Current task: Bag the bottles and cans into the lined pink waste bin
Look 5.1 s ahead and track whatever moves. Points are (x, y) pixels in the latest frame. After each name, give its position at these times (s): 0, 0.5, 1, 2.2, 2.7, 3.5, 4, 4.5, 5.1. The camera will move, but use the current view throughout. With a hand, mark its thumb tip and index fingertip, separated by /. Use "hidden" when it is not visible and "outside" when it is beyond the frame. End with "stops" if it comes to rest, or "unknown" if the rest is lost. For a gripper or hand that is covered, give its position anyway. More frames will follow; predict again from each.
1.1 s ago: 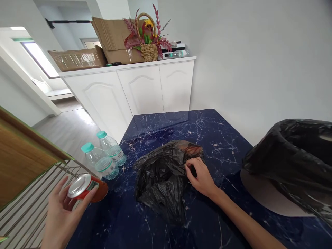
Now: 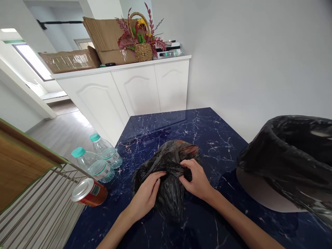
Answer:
black plastic bag: (167, 177) (166, 176) (170, 173) (169, 178) (169, 179) (188, 189) (170, 195) (173, 191) (175, 200)
orange can with opened top: hidden hidden (178, 162) hidden (74, 224) (60, 230) stops
left hand: (159, 182)/(166, 175) (183, 153)/(186, 151) (178, 170)/(176, 161) unknown
right hand: (182, 173)/(179, 165) (183, 167)/(184, 152) (198, 152)/(195, 139) (195, 157)/(191, 148) (195, 158)/(190, 148) (228, 184)/(214, 169) (232, 185)/(223, 169) (230, 206)/(220, 181) (227, 227)/(217, 184)

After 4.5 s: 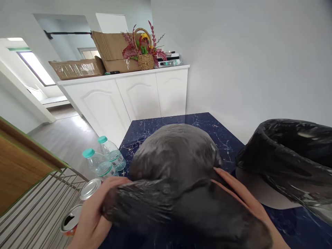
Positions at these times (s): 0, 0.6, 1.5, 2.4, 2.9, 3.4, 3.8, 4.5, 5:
black plastic bag: (179, 187) (182, 194) (185, 197) (183, 185) (188, 178) (185, 176) (176, 179) (177, 178) (171, 198)
left hand: (117, 204)/(130, 187) (150, 199)/(154, 176) (183, 169)/(183, 157) (156, 191)/(157, 173) (145, 190)/(145, 193) (160, 203)/(167, 185) (156, 205)/(160, 184) (141, 204)/(136, 190) (133, 222)/(135, 213)
right hand: (232, 200)/(221, 177) (230, 218)/(219, 178) (185, 209)/(180, 186) (210, 233)/(198, 229) (227, 188)/(229, 165) (176, 171)/(168, 159) (176, 162)/(172, 154) (162, 214)/(154, 184) (164, 211)/(160, 207)

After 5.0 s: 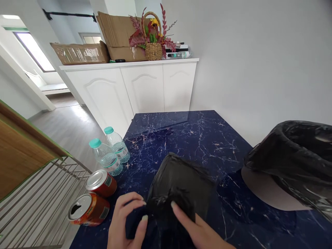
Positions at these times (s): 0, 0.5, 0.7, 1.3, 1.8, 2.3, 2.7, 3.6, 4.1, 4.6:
black plastic bag: (179, 192) (178, 185) (179, 183) (181, 183) (187, 196) (184, 195) (180, 191) (180, 192) (193, 197) (198, 193)
left hand: (141, 213)/(144, 205) (184, 210)/(189, 186) (183, 205)/(188, 183) (169, 222)/(173, 187) (169, 191)/(167, 181) (182, 200)/(191, 183) (178, 200)/(183, 178) (178, 200)/(182, 179) (190, 191)/(184, 180) (196, 187)/(191, 182)
right hand: (172, 204)/(166, 200) (186, 175)/(186, 157) (179, 192)/(176, 171) (201, 212)/(183, 200) (202, 200)/(201, 176) (182, 201)/(175, 181) (183, 198)/(177, 178) (182, 198)/(176, 179) (223, 198)/(217, 181) (215, 196)/(213, 177)

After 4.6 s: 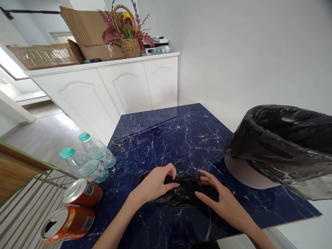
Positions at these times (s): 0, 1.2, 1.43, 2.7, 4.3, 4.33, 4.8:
black plastic bag: (182, 190) (183, 150) (189, 151) (207, 134) (186, 134) stops
pink waste bin with black liner: (278, 147) (278, 147) (278, 147) (278, 147) (278, 147) (278, 147) (257, 148)
left hand: (179, 184)/(174, 180) (158, 160)/(158, 160) (159, 161)/(158, 161) (161, 164)/(161, 163) stops
right hand: (198, 190)/(197, 172) (196, 143)/(189, 133) (195, 146)/(194, 141) (203, 116)/(207, 114) (191, 148)/(194, 134) (191, 151)/(192, 135) unknown

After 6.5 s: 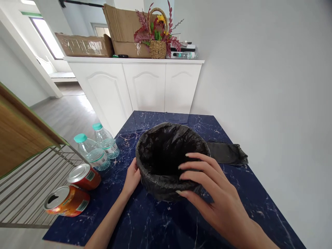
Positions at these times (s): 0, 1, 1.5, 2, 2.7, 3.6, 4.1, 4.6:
clear bottle with teal cap: (106, 141) (106, 141) (103, 115) (125, 131) (161, 157) (155, 169) stops
clear bottle with teal cap: (93, 153) (93, 153) (93, 153) (93, 153) (93, 153) (93, 153) (117, 151) (166, 148)
left hand: (146, 160)/(145, 162) (98, 128)/(93, 121) (92, 115)/(88, 103) unknown
right hand: (182, 187)/(179, 179) (211, 205)/(210, 196) (210, 205)/(208, 198) (209, 204)/(206, 196) stops

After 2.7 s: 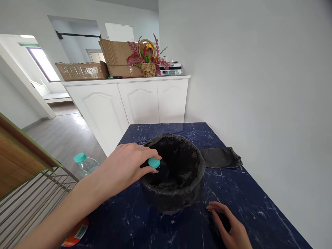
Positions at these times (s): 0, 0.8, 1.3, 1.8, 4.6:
clear bottle with teal cap: (160, 168) (156, 177) stops
clear bottle with teal cap: (87, 165) (87, 165) (118, 162) (161, 159) (172, 186)
orange can with plain silver end: (84, 201) (84, 201) (84, 201) hidden (112, 146)
left hand: (156, 169)/(159, 162) (88, 150)/(83, 144) unknown

